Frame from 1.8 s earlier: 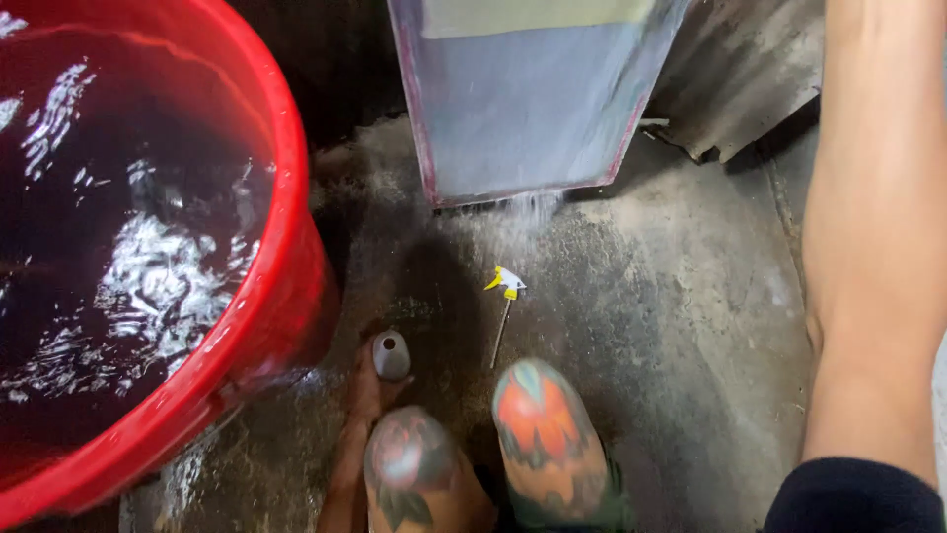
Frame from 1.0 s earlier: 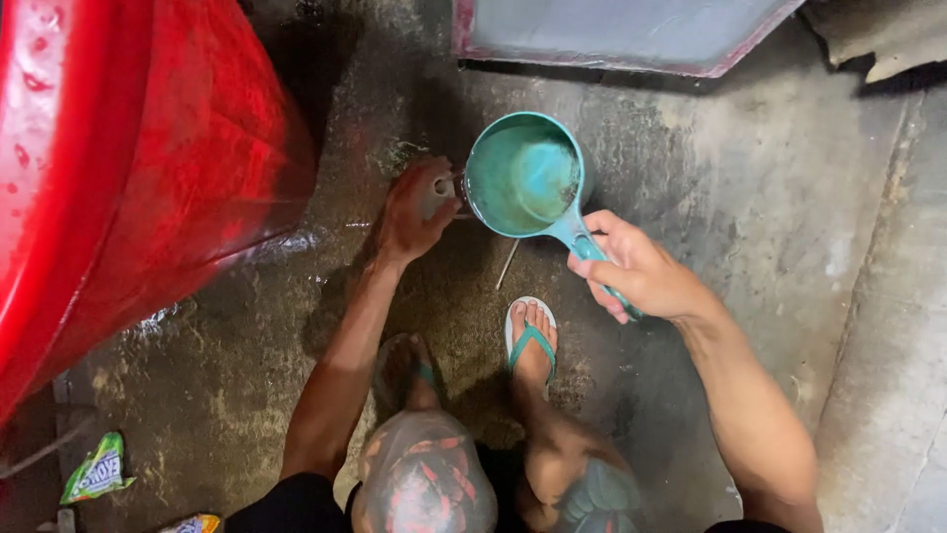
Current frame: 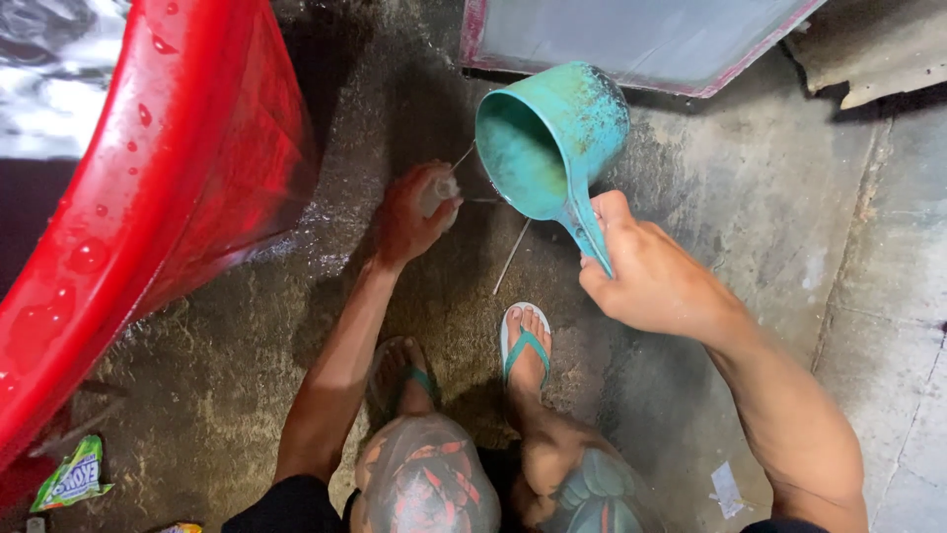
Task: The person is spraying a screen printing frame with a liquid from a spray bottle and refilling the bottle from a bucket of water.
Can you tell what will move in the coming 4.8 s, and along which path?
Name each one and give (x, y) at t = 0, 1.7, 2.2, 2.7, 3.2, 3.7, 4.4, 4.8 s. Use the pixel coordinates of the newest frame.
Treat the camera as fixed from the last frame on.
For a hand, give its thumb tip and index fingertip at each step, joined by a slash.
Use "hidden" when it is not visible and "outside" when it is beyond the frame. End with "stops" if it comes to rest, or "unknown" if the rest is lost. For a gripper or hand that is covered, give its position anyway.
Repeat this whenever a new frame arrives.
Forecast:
teal plastic water dipper: (550, 142) hidden (721, 127) (539, 219) (561, 205) (591, 194) (612, 174) (618, 169)
left hand: (455, 199)/(450, 170) (447, 215)/(431, 174) (452, 210)/(445, 173) (456, 206)/(450, 177) stops

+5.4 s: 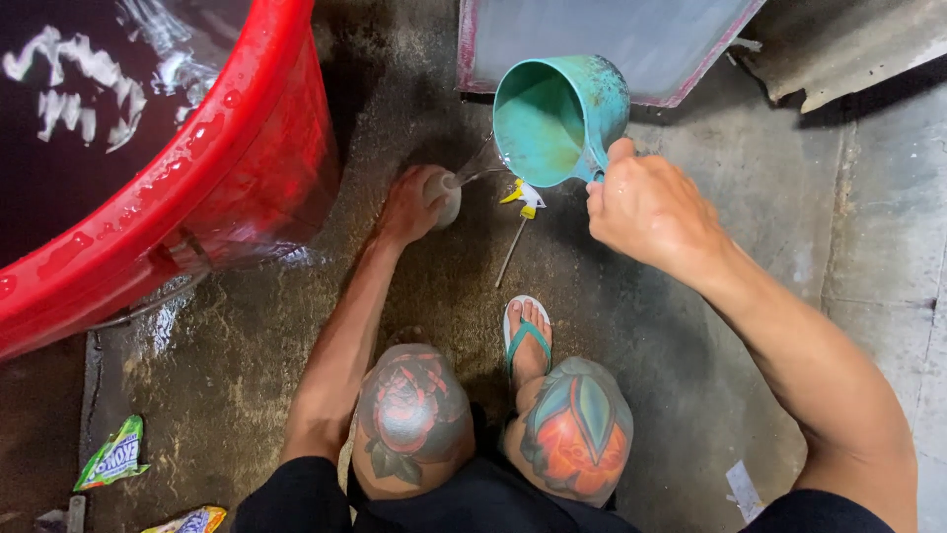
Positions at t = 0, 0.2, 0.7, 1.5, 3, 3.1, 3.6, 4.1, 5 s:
teal plastic water dipper: (561, 118) (557, 114) (544, 99) (457, 26) hidden hidden hidden hidden hidden
translucent spray bottle body: (442, 198) (440, 198) (438, 202) (435, 198) (442, 198) (443, 194) (446, 192) (429, 195) (493, 150)
white and yellow trigger spray head: (527, 194) (527, 194) (527, 194) (527, 194) (548, 115) (526, 116) (517, 125) (443, 191) (487, 168)
left hand: (447, 197)/(446, 170) (431, 202)/(434, 160) (413, 206)/(414, 168) (406, 238)/(393, 201) (449, 196)/(449, 174) (451, 192)/(451, 169) (451, 176)/(458, 165) (446, 200)/(444, 167) (508, 220)/(480, 198)
right hand: (594, 193)/(629, 166) (591, 191)/(624, 169) (579, 202)/(602, 184) (501, 137)/(499, 142) (543, 109)/(552, 86) (523, 111)/(528, 88) (509, 125)/(516, 105) (450, 186)/(438, 170) (479, 175)/(491, 161)

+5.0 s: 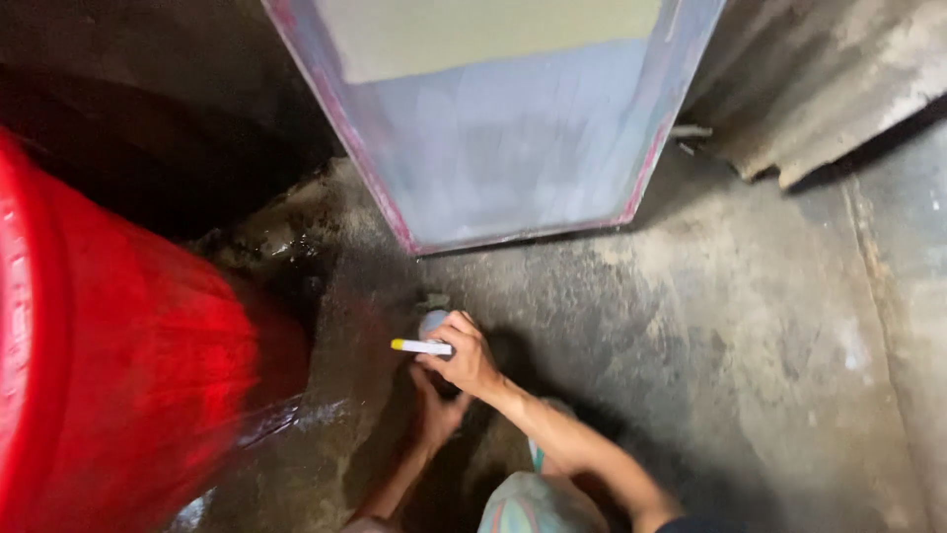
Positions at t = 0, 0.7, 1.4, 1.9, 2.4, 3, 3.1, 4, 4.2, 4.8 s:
translucent spray bottle body: (434, 324) (469, 289) (499, 315) (510, 311) (505, 303) (544, 226) (553, 206) (600, 159) (577, 157) (575, 156)
white and yellow trigger spray head: (426, 348) (482, 299) (501, 291) (510, 287) (517, 284) (583, 143) (599, 85) (618, 27) (600, 47) (593, 53)
left hand: (469, 384)/(435, 367) (451, 330)/(427, 281) (504, 346)/(504, 284) (517, 336)/(526, 287) (531, 308)/(519, 289) (289, 52)/(348, 70) (295, 52)/(352, 67) (354, 18)/(376, 14) (364, 3)/outside (384, 52)/(394, 92)
right hand: (418, 358)/(428, 341) (476, 313)/(476, 289) (505, 303)/(507, 299) (487, 304)/(486, 271) (497, 276)/(504, 287) (546, 150)/(537, 122) (563, 106)/(550, 74) (601, 55)/(592, 40) (587, 67)/(574, 43) (580, 77)/(563, 43)

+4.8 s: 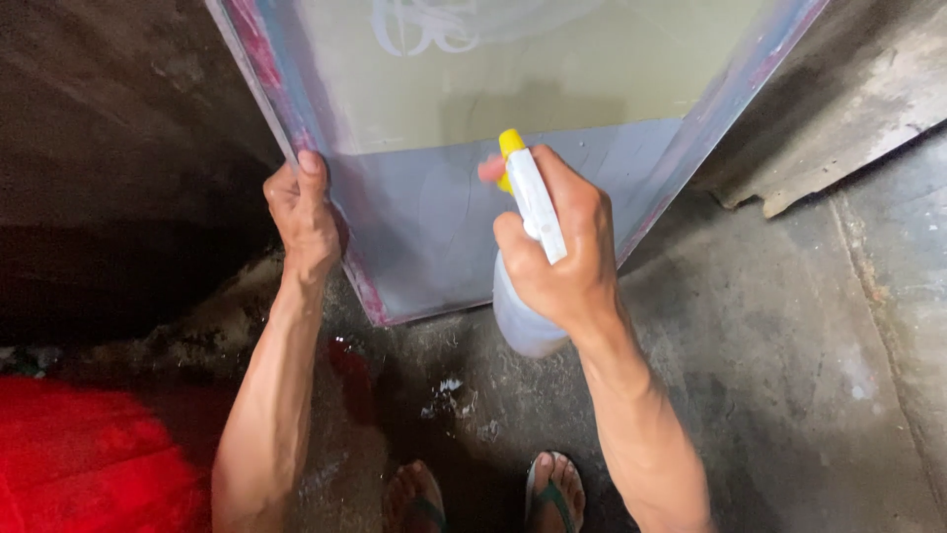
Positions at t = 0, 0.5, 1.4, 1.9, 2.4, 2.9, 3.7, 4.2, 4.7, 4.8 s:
translucent spray bottle body: (525, 308) (552, 329) (509, 303) (503, 292) (485, 292) (476, 285) (469, 285) (470, 270) stops
white and yellow trigger spray head: (531, 195) (565, 210) (510, 190) (497, 170) (458, 151) (448, 138) (435, 138) (440, 108) (449, 122) (450, 126)
left hand: (306, 161)/(326, 196) (342, 160)/(343, 200) (337, 183)/(355, 193) (385, 246)/(329, 209) (526, 335)/(469, 243) (517, 328)/(464, 237) (510, 327)/(459, 235) (507, 315)/(457, 220) (511, 319)/(465, 229) (511, 319)/(465, 227)
right hand: (519, 222)/(493, 187) (550, 234)/(527, 200) (500, 215)/(479, 188) (487, 200)/(465, 168) (452, 187)/(439, 170) (440, 177)/(431, 166) (427, 172)/(417, 158) (431, 149)/(420, 134) (444, 161)/(429, 142) (440, 161)/(432, 160)

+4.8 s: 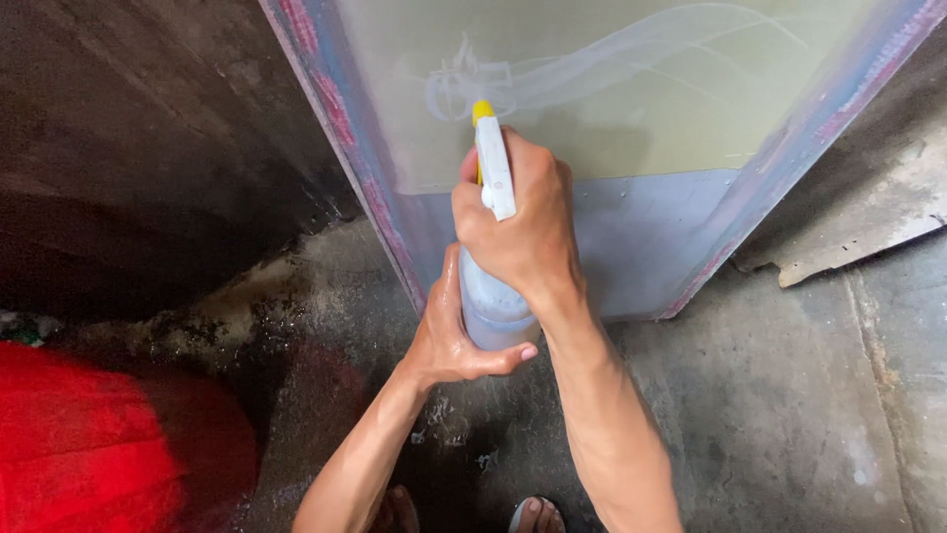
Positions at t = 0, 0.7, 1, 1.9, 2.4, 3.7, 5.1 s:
translucent spray bottle body: (496, 302) (492, 302) (491, 309) (482, 317) (479, 336) (511, 367) (492, 343)
white and yellow trigger spray head: (493, 160) (495, 157) (491, 172) (476, 183) (459, 210) (514, 250) (483, 226)
left hand: (523, 353)/(489, 257) (514, 350)/(484, 253) (514, 358)/(485, 259) (516, 363)/(482, 243) (515, 375)/(492, 286) (533, 404)/(521, 323) (522, 384)/(501, 296)
right hand: (478, 192)/(470, 190) (480, 190)/(469, 167) (476, 203)/(470, 196) (466, 210)/(457, 186) (454, 233)/(445, 209) (507, 271)/(502, 252) (478, 246)/(474, 236)

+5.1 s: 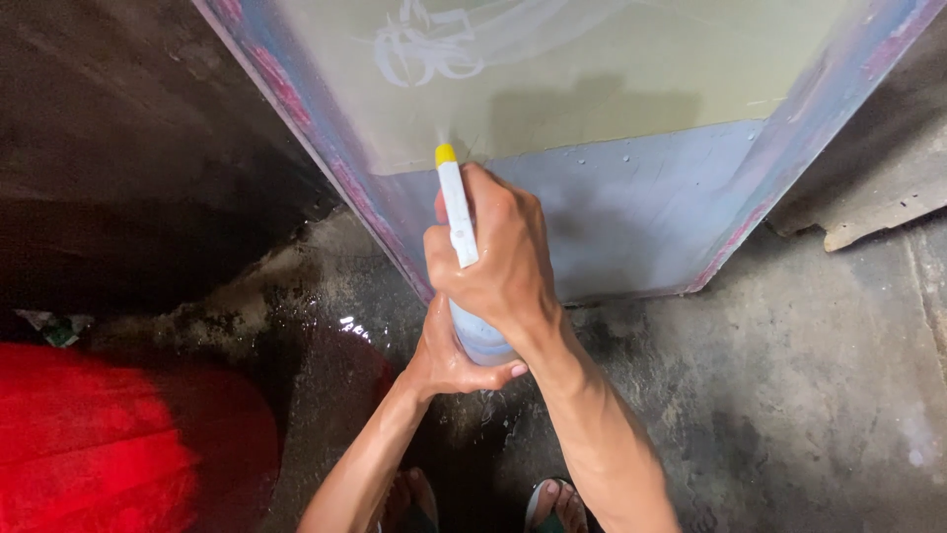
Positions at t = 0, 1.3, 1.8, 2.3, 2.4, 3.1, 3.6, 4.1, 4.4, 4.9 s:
translucent spray bottle body: (479, 332) (474, 316) (472, 313) (468, 313) (467, 315) (469, 317) (473, 323) (468, 323) (470, 322) (482, 319)
white and yellow trigger spray head: (456, 206) (458, 183) (456, 179) (451, 180) (448, 180) (454, 183) (458, 190) (450, 193) (462, 195) (473, 190)
left hand: (520, 372)/(493, 279) (511, 360)/(488, 263) (510, 358)/(486, 260) (508, 355)/(482, 256) (509, 355)/(484, 262) (503, 358)/(479, 253) (502, 364)/(478, 258) (497, 364)/(474, 268) (503, 362)/(476, 254) (506, 356)/(482, 243)
right hand: (451, 229)/(446, 217) (447, 211)/(445, 201) (449, 206)/(443, 193) (444, 204)/(438, 190) (440, 206)/(438, 197) (445, 208)/(441, 189) (450, 212)/(443, 187) (442, 216)/(436, 199) (450, 219)/(442, 190) (463, 212)/(457, 194)

